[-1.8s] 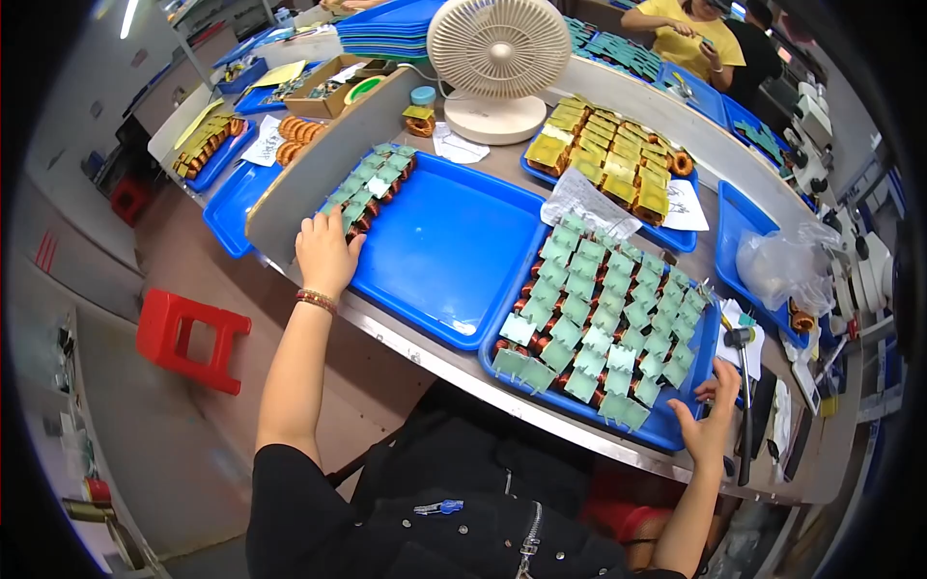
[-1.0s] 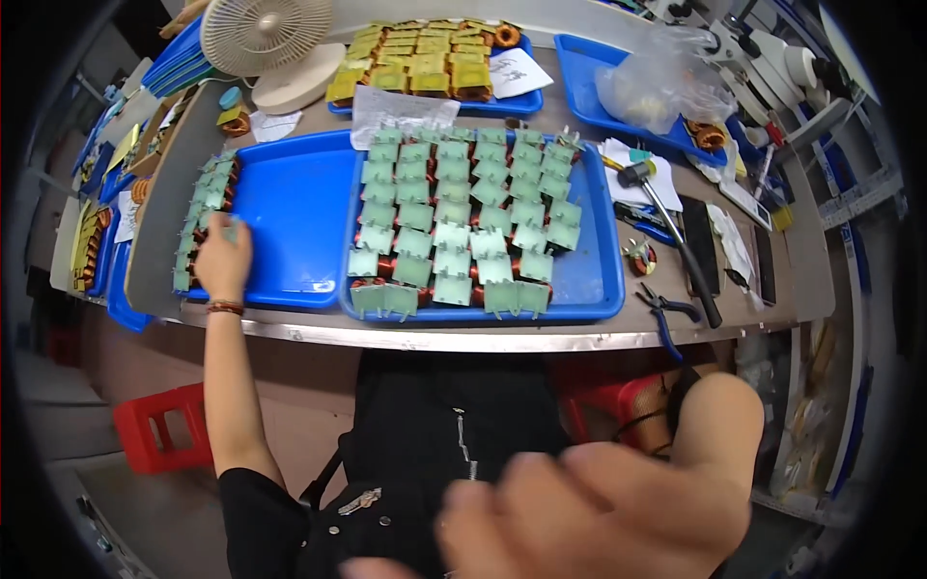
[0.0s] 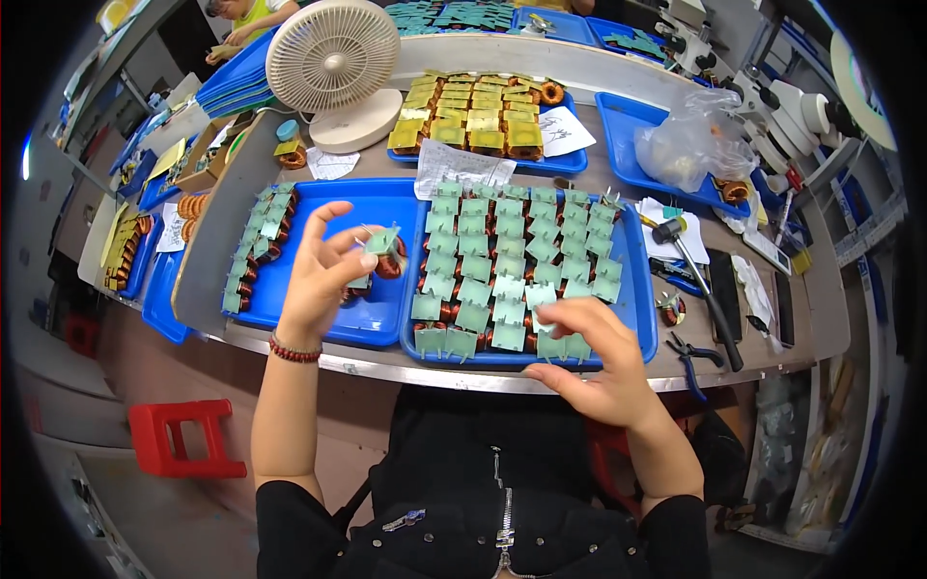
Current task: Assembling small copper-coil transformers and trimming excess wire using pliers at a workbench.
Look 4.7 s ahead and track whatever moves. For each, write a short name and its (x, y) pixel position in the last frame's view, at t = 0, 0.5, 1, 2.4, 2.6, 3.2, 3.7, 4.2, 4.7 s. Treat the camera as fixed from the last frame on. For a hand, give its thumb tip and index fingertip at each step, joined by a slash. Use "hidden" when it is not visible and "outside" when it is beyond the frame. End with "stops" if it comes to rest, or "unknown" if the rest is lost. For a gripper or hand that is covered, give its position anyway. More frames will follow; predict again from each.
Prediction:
copper coil with green base: (384, 252) (511, 327) (515, 336) (594, 362) (641, 344) (605, 308) stops
copper coil with green base: (358, 282) (358, 282) (358, 282) (358, 282) (358, 282) (353, 279) (537, 352) (561, 359) (562, 352)
left hand: (378, 265)/(358, 208) (472, 339)/(472, 271) (489, 331)/(486, 281) (574, 391)/(572, 302) (497, 353)/(513, 296) (351, 296)/(347, 260) (512, 378)/(524, 279) (540, 371)/(529, 280) (535, 363)/(546, 290)
right hand: (530, 375)/(538, 316) (511, 355)/(514, 307) (513, 365)/(520, 308) (578, 412)/(602, 327) (622, 367)/(639, 331) (597, 333)/(617, 287) (523, 403)/(547, 317) (553, 371)/(572, 343) (565, 368)/(587, 318)

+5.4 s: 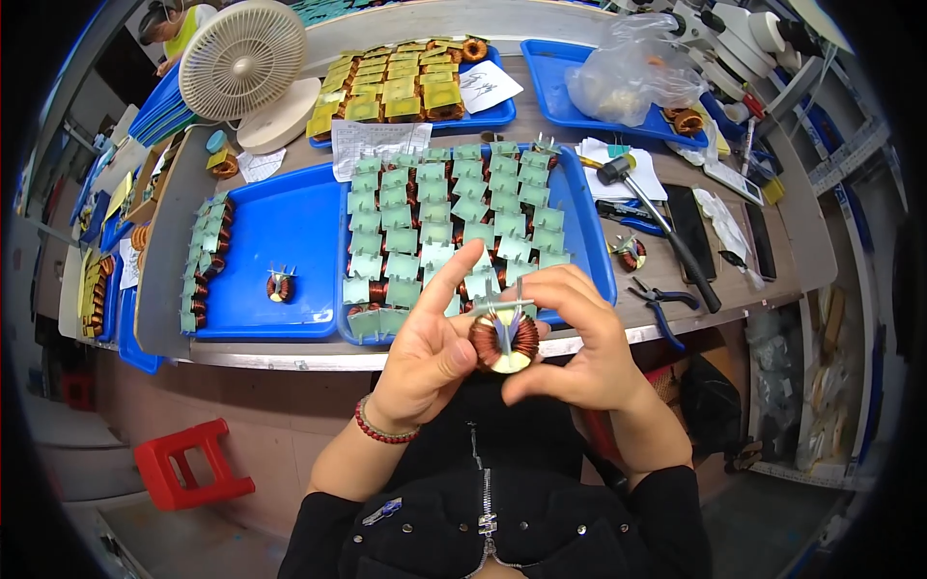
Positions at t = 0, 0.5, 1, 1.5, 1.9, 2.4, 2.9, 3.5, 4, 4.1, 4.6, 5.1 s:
copper coil with green base: (504, 333) (588, 304) (562, 296) stops
copper coil with green base: (280, 287) (279, 285) (278, 283) (310, 286) (303, 283) (422, 327) (548, 305) (593, 196) (591, 183) (592, 182) (567, 161) (567, 162)
left hand: (472, 352)/(472, 250) (318, 303)/(300, 266) (291, 292)/(269, 260) (319, 296)/(311, 264) (332, 299)/(294, 249) (467, 357)/(373, 264) (529, 349)/(505, 250) (407, 280)/(383, 219) (581, 183)/(576, 168) (575, 178)/(569, 166) (545, 172)/(536, 151) (373, 178)/(365, 134)
right hand: (503, 392)/(517, 308) (584, 324)/(599, 310) (562, 340)/(562, 297) (580, 342)/(588, 286) (567, 344)/(582, 295) (456, 351)/(445, 282) (541, 358)/(551, 285) (595, 215)/(585, 190) (598, 200)/(595, 168) (597, 200)/(593, 168) (565, 180)/(556, 160) (623, 181)/(620, 142)

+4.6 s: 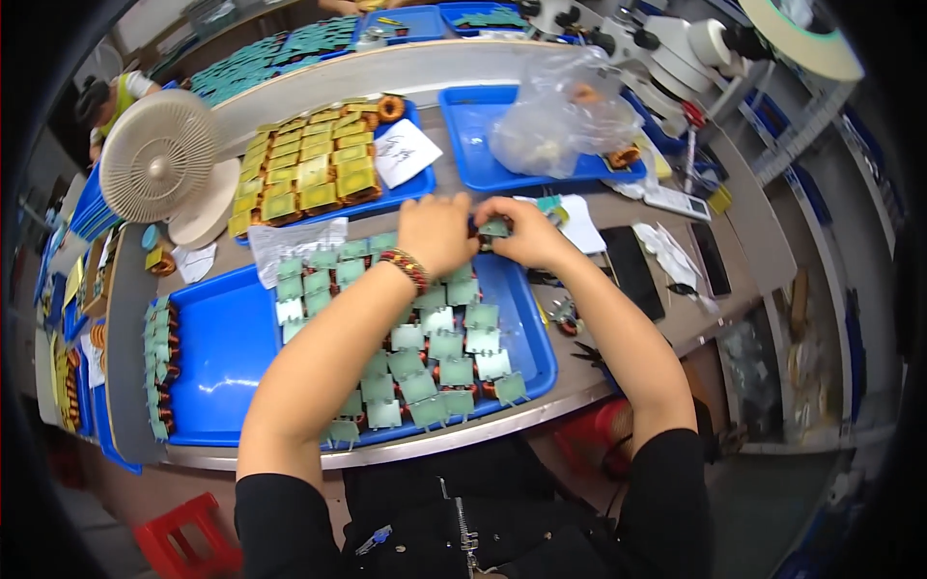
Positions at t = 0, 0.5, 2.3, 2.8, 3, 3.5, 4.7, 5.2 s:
copper coil with green base: (563, 314) (563, 314) (581, 323) (596, 345) (549, 377) (508, 390) (574, 316) (574, 316)
copper coil with green base: hidden hidden hidden hidden (251, 441) (251, 441) (222, 419) (321, 501)
left hand: (471, 242)/(459, 220) (293, 293)/(276, 248) (214, 360)/(192, 350) (214, 366)/(183, 345) (364, 429)/(346, 359) (517, 429)/(504, 357) (235, 420)/(203, 410) (320, 511)/(272, 371)
right hand: (493, 245)/(482, 226) (553, 244)/(546, 203) (572, 338)/(609, 304) (565, 363)/(644, 326) (519, 399)/(602, 361) (512, 420)/(547, 393) (588, 322)/(612, 283) (387, 526)/(342, 441)

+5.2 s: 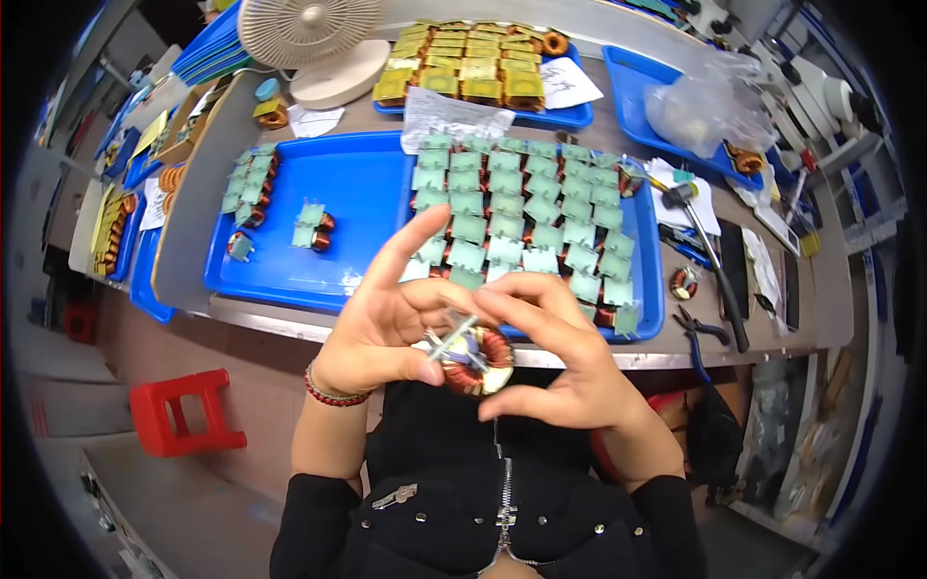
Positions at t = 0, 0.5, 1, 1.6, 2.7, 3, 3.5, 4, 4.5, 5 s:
copper coil with green base: (471, 353) (547, 330) (557, 320) (581, 301) (603, 323) (600, 323) (597, 313) (593, 317) (586, 320) (642, 262)
blue-handled pliers: (694, 331) (694, 331) (694, 331) (694, 331) (702, 361) (639, 365) (630, 358) (707, 340) (708, 326) (708, 326)
left hand: (438, 377)/(430, 211) (521, 340)/(513, 254) (524, 320)/(533, 239) (577, 331)/(557, 238) (577, 322)/(583, 300) (590, 348)/(573, 313) (587, 332)/(572, 302) (556, 291)/(591, 255) (586, 326)/(578, 258) (566, 329)/(550, 233)
right hand: (490, 420)/(494, 302) (528, 353)/(545, 304) (568, 339)/(583, 290) (586, 324)/(600, 286) (684, 375)/(705, 345) (631, 392)/(659, 350) (633, 383)/(654, 345) (697, 349)/(718, 333) (693, 351)/(728, 320) (629, 286)/(646, 233)

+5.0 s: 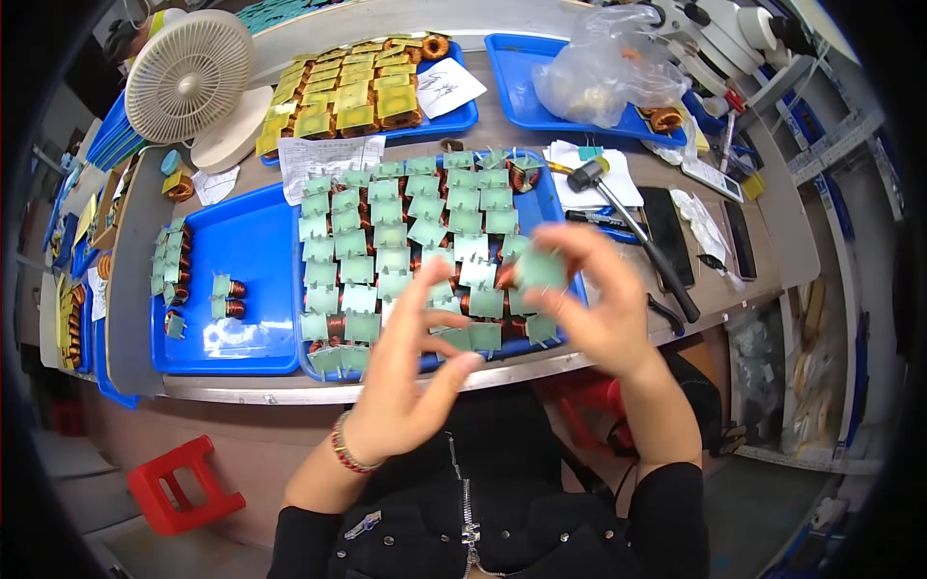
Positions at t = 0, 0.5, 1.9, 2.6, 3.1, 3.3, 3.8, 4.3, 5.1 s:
copper coil with green base: (536, 271) (545, 186) (534, 188) stops
copper coil with green base: (227, 308) (227, 308) (417, 353) (414, 361) (426, 354) (435, 353) (578, 219) (541, 206) (540, 210)
copper coil with green base: (227, 288) (227, 288) (227, 288) (227, 288) (227, 288) (227, 288) (227, 288) (235, 294) (405, 397)
left hand: (465, 359)/(425, 263) (245, 319)/(202, 309) (387, 390)/(366, 308) (411, 395)/(401, 314) (383, 375)/(395, 297) (400, 381)/(391, 291) (244, 300)/(211, 274) (242, 297)/(229, 263) (372, 418)/(343, 313)
right hand: (531, 297)/(538, 235) (558, 203)/(555, 166) (428, 380)/(394, 351) (433, 383)/(417, 338) (434, 380)/(427, 325) (438, 391)/(435, 320) (581, 240)/(584, 193) (558, 227)/(559, 172) (431, 412)/(406, 371)

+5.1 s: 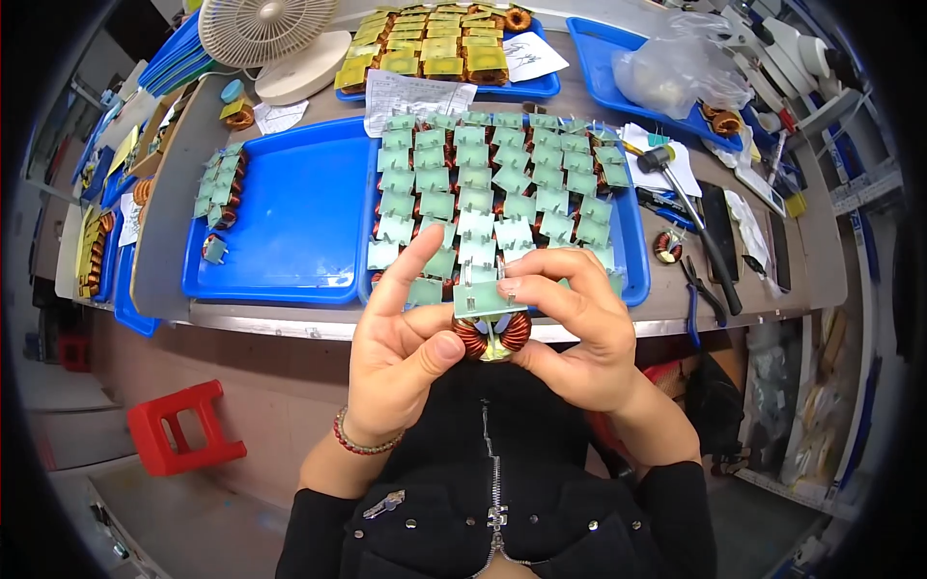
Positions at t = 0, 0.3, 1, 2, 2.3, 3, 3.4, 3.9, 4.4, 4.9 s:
copper coil with green base: (491, 320) (500, 320) (498, 293) (527, 282) (516, 267) (636, 216) (634, 209) (622, 202) stops
copper coil with green base: hidden hidden hidden hidden hidden hidden hidden hidden (241, 185) (317, 217)
left hand: (457, 337)/(428, 232) (464, 334)/(431, 240) (496, 321)/(479, 240) (480, 286)/(490, 216) (500, 285)/(502, 211) (474, 280)/(452, 198) (264, 234)/(221, 216) (251, 189)/(219, 193) (254, 182)/(231, 187) (328, 220)/(303, 198)
right hand: (506, 346)/(502, 288) (503, 351)/(514, 290) (513, 323)/(514, 282) (530, 315)/(535, 255) (533, 305)/(544, 242) (617, 253)/(633, 182) (639, 231)/(647, 190) (649, 232)/(660, 182) (671, 261)/(684, 224) (677, 281)/(696, 241)

